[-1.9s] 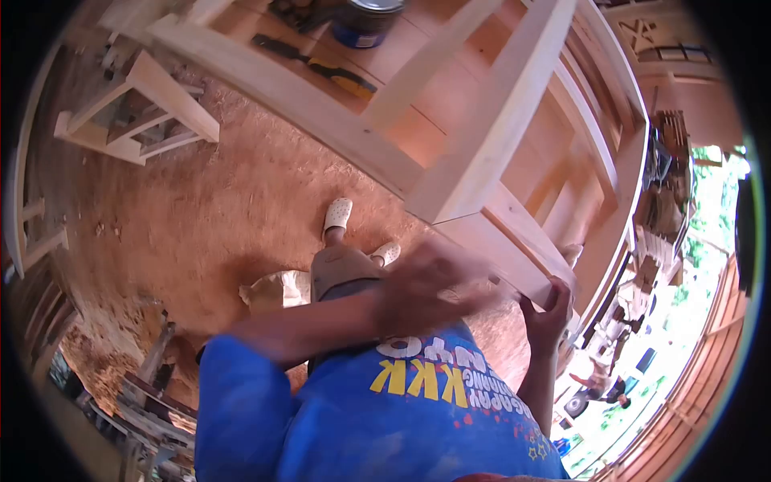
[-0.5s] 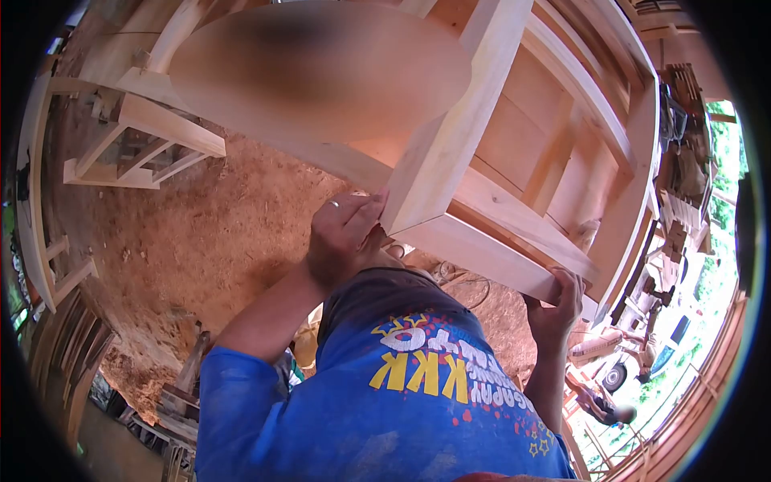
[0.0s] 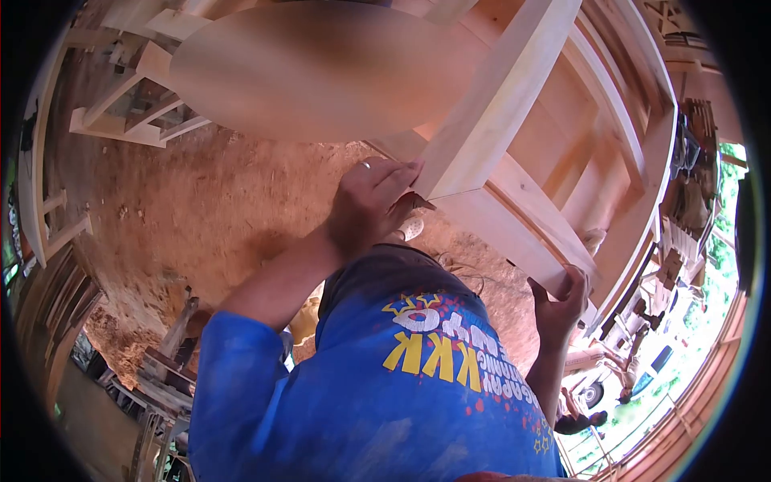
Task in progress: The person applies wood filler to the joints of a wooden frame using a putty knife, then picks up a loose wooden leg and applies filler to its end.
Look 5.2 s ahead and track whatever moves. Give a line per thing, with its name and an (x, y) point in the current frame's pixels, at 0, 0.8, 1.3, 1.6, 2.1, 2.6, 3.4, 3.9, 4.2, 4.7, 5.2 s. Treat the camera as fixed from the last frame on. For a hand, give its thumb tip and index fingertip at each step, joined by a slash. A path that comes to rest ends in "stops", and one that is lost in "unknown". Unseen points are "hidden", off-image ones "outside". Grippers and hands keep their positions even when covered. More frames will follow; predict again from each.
wooden leg with mitered ends: (508, 241) (566, 286) (530, 262) (522, 258) (516, 261) (533, 272) (557, 288) (563, 293) (565, 295) (561, 295) (559, 291)
left hand: (411, 195)/(419, 165) (513, 291)/(569, 260) (523, 282)/(544, 247) (527, 276)/(538, 252) (524, 268)/(540, 249) (543, 274)/(558, 264) (558, 290)/(577, 283) (559, 299)/(581, 286) (562, 289)/(578, 282) (561, 290)/(574, 282) (556, 293)/(570, 281)
right hand: (532, 278)/(565, 267) (545, 293)/(572, 281) (571, 329)/(591, 325) (575, 316)/(580, 314) (568, 313)/(573, 310) (570, 314)/(573, 313) (572, 312)/(573, 311) (581, 325)/(588, 311) (588, 331)/(597, 306) (590, 331)/(595, 310) (598, 323)/(597, 312)

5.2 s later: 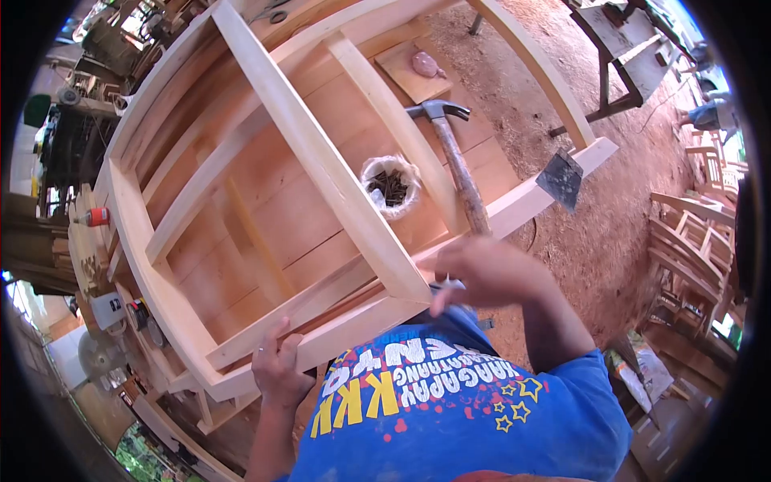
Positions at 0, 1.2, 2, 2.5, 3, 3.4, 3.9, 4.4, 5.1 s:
wooden leg with mitered ends: (325, 340) (321, 345) (323, 346) (323, 344) (327, 340) (350, 372) (326, 314) (327, 315) (335, 311)
flat metal putty knife: (560, 180) (443, 67) (435, 75) (444, 77) (532, 143) (555, 231) (497, 245) (442, 275) (496, 263)
left hand: (309, 355)/(296, 343) (305, 355)/(299, 337) (304, 356)/(299, 336) (307, 355)/(299, 337) (304, 357)/(299, 340) (316, 405)/(297, 390) (304, 342)/(281, 324) (301, 340)/(279, 323) (298, 331)/(284, 311)
right hand: (432, 285)/(438, 258) (464, 66)/(443, 67) (449, 67)/(432, 73) (452, 69)/(433, 72) (543, 147)/(531, 121) (566, 242)/(566, 233) (513, 248)/(501, 251) (477, 272)/(454, 274) (524, 278)/(513, 276)

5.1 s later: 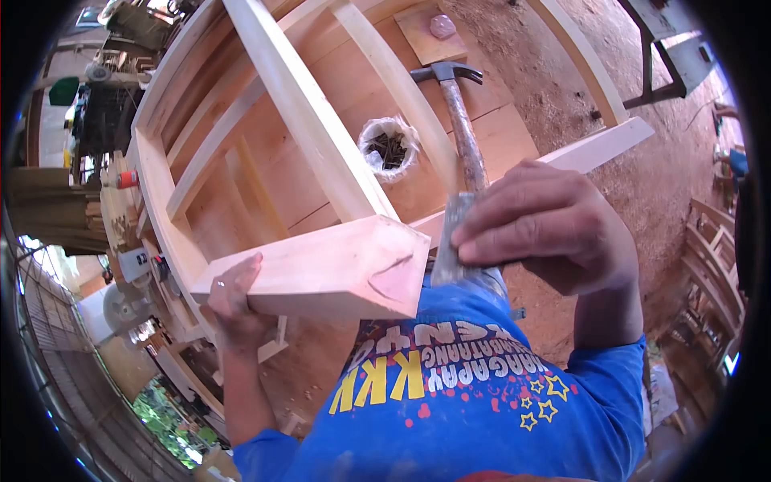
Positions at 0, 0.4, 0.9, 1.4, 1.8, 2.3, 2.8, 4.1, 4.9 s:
wooden leg with mitered ends: (313, 270) (306, 252) (291, 251) (292, 254) (295, 251) (299, 251) stops
flat metal putty knife: (458, 239) (446, 100) (444, 32) (437, 37) (438, 21) (363, 218) (374, 220) (396, 234) (388, 197)
left hand: (277, 286)/(261, 265) (266, 270)/(255, 248) (271, 260)/(261, 239) (270, 263)/(262, 244) (267, 265)/(262, 243) (284, 265)/(263, 245) stops
right hand: (488, 262)/(461, 257) (489, 114)/(446, 92) (461, 34)/(447, 29) (451, 44)/(439, 42) (438, 30)/(436, 27) (404, 205)/(353, 218) (417, 216)/(361, 223) (447, 217)/(381, 236) (422, 195)/(376, 184)

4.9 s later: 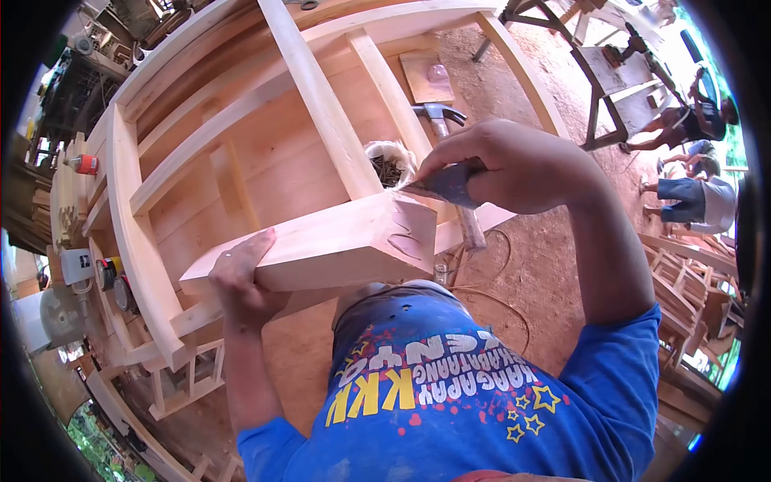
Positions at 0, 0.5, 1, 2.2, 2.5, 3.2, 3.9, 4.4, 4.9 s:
flat metal putty knife: (443, 186) (440, 195) (425, 224) (444, 227) (416, 214) (381, 258) (442, 225) (451, 288) (430, 250)
right hand: (475, 184)/(431, 176) (464, 201)/(421, 189) (462, 242)/(414, 218) (461, 231)/(436, 223) (433, 217)/(424, 220) (411, 278)/(384, 248) (471, 239)/(436, 216) (507, 297)/(461, 278) (480, 265)/(438, 244)

